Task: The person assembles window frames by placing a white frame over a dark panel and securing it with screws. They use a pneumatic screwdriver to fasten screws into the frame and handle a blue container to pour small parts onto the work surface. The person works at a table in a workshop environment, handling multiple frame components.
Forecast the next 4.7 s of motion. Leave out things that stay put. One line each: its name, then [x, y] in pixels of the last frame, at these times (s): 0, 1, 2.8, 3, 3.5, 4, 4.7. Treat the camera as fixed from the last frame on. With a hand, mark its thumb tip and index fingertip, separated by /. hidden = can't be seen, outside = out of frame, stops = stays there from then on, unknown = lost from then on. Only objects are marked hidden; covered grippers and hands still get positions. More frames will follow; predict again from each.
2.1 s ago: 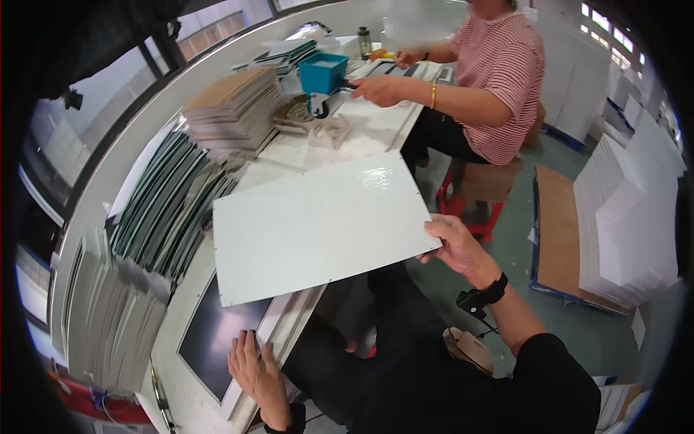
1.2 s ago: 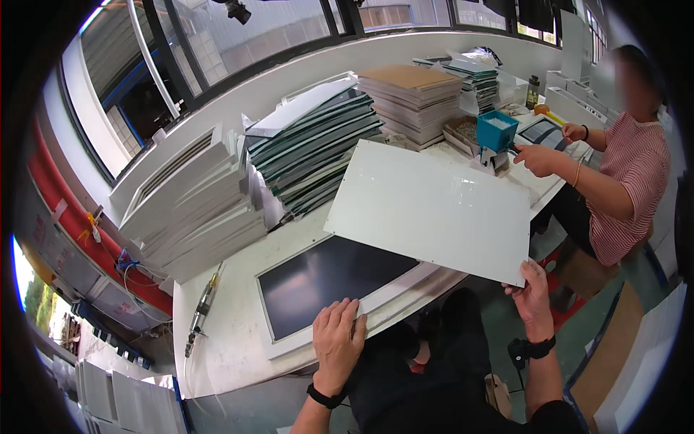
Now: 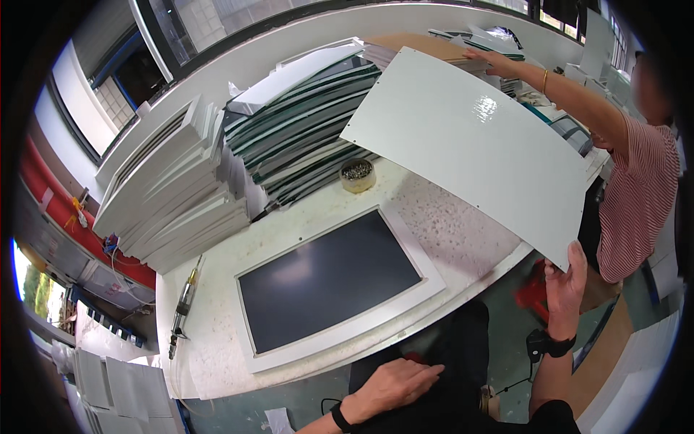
glossy white panel: [477, 146] [407, 66] [324, 50] stops
teal glue roller container: [536, 113] [536, 113] [536, 113] [536, 113] [536, 113] [536, 113] [520, 146]
left hand: [425, 381]/[440, 365] [432, 244]/[439, 225] [393, 228]/[391, 221] [413, 236]/[393, 243] [407, 259]/[398, 259] [464, 254]/[460, 251] [510, 202]/[481, 174]
right hand: [575, 243]/[563, 238] [469, 42]/[457, 51] [439, 53]/[434, 60] [436, 63]/[430, 71] [444, 89]/[449, 68] [446, 78]/[447, 63] [534, 182]/[544, 182]

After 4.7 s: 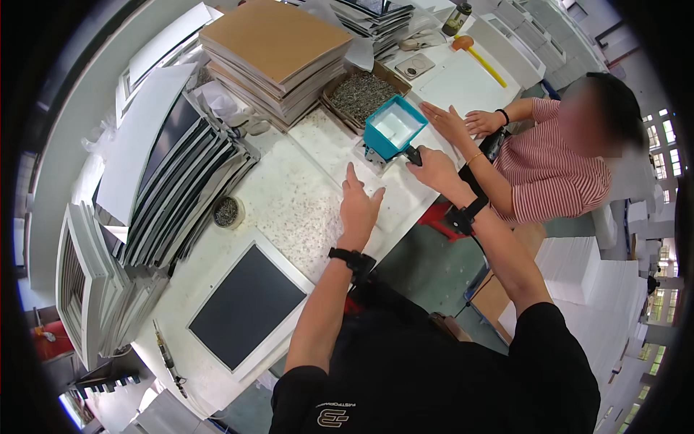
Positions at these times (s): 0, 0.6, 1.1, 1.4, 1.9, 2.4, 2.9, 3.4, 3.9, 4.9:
teal glue roller container: [395, 128] [386, 118] [286, 235] [280, 245] [275, 250] [221, 304] [188, 295] [292, 269] [249, 316] [295, 249]
left hand: [381, 194]/[349, 168] [389, 188]/[360, 163] [239, 351]/[231, 347] [224, 357]/[209, 357] [226, 354]/[208, 354] [228, 351]/[208, 356] [225, 350]/[206, 356] [224, 350]/[206, 355] [213, 366]/[201, 362] [219, 352]/[200, 355]
right hand: [409, 166]/[421, 160] [407, 152]/[408, 136] [322, 229]/[316, 222] [313, 233]/[304, 228] [304, 238]/[295, 231] [245, 291]/[236, 282] [218, 296]/[212, 285] [324, 264]/[316, 256] [277, 309]/[268, 301] [332, 256]/[328, 249]

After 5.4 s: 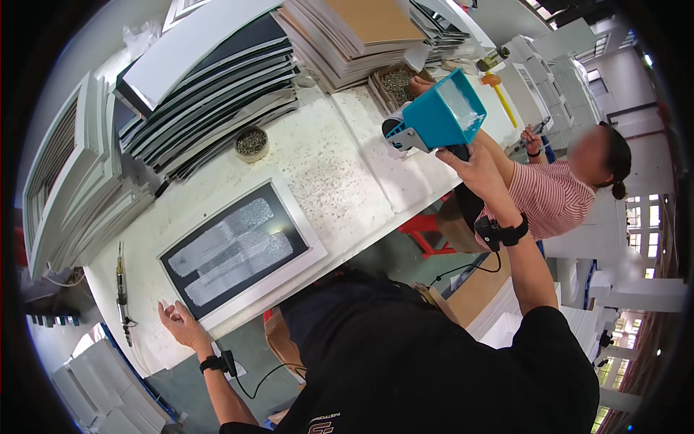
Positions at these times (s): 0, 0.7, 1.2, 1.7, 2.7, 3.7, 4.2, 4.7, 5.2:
teal glue roller container: [445, 112] [445, 111] [442, 115] [431, 123] stops
white and brown backing board: [374, 17] [374, 17] [374, 17] [374, 17] [375, 12] [432, 119] [372, 309] [341, 326] [313, 305]
left hand: [177, 303]/[160, 302] [175, 305]/[160, 305] [174, 307]/[159, 306] [174, 308]/[152, 304] [331, 272]/[318, 241] [328, 296]/[327, 277] [310, 316]/[310, 307] [273, 339]/[284, 324] [244, 341]/[256, 324]
right hand: [439, 154]/[446, 147] [441, 144]/[452, 146] [437, 147]/[445, 147] [443, 152]/[454, 143] [370, 37]/[377, 31] [562, 233]/[565, 213] [465, 289]/[454, 281] [425, 306]/[410, 297] [397, 269]/[379, 260]

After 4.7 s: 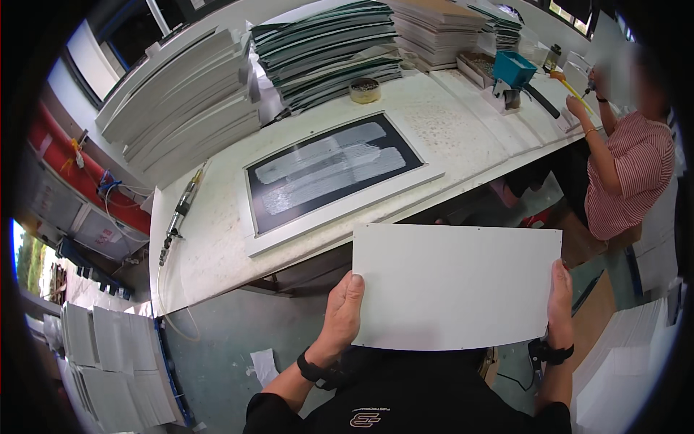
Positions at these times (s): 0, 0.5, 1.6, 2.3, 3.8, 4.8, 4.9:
white and brown backing board: [455, 288] [425, 246] [340, 167] [338, 171] [341, 184] [350, 183] [351, 186]
left hand: [357, 275]/[377, 270] [313, 255]/[339, 245] [248, 242]/[243, 229] [244, 251]/[243, 230] [259, 246]/[256, 214] [370, 166]/[357, 123] [363, 169]/[349, 128]
right hand: [558, 259]/[538, 258] [521, 195]/[499, 198] [411, 104]/[409, 93] [408, 105]/[408, 95] [387, 150]/[391, 125] [414, 174]/[401, 133] [416, 173]/[400, 132]

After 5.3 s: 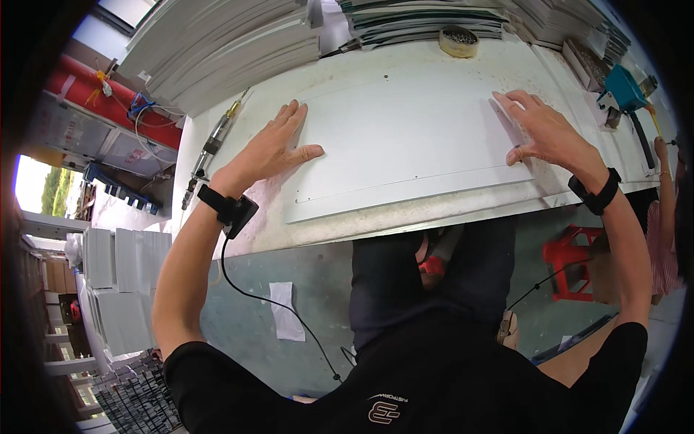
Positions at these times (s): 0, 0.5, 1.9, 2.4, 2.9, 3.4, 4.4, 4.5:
white and brown backing board: [407, 136] [393, 136] [393, 148] stops
pneumatic screwdriver: [215, 141] [215, 141] [199, 150] outside [551, 25] [550, 27] [552, 40] [548, 40]
left hand: [321, 154]/[300, 108] [323, 151]/[302, 106] [318, 228]/[316, 194] [312, 178]/[321, 151] [450, 36]/[450, 32] [450, 45]/[455, 39] [405, 110]/[409, 105] [401, 108]/[406, 101]
right hand: [512, 165]/[498, 96] [398, 178]/[373, 108] [213, 146]/[191, 143] outside [530, 20]/[526, 19] [531, 28]/[525, 18] stops

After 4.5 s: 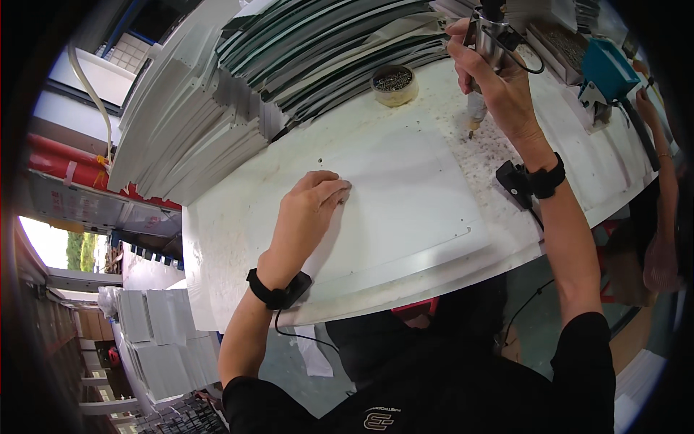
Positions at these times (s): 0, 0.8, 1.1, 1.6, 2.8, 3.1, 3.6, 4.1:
pneumatic screwdriver: [484, 56] [472, 173] [445, 166] [420, 165] [472, 155] [473, 155] [500, 159] [506, 123]
small metal screw: hidden [384, 253] [387, 253] [386, 248] [451, 233] stops
left hand: [339, 193]/[344, 183] [378, 253]/[374, 246] [382, 253]/[378, 245] [384, 251]/[380, 240] [439, 239]/[445, 220] [438, 238]/[445, 216] [340, 223]/[335, 213] [328, 215]/[325, 213]
right hand: [454, 47]/[445, 35] [473, 17]/[453, 67] [446, 17]/[428, 70] [414, 33]/[403, 79] [410, 190]/[417, 179] [410, 195]/[421, 179] [440, 174]/[414, 122] [469, 93]/[426, 71]

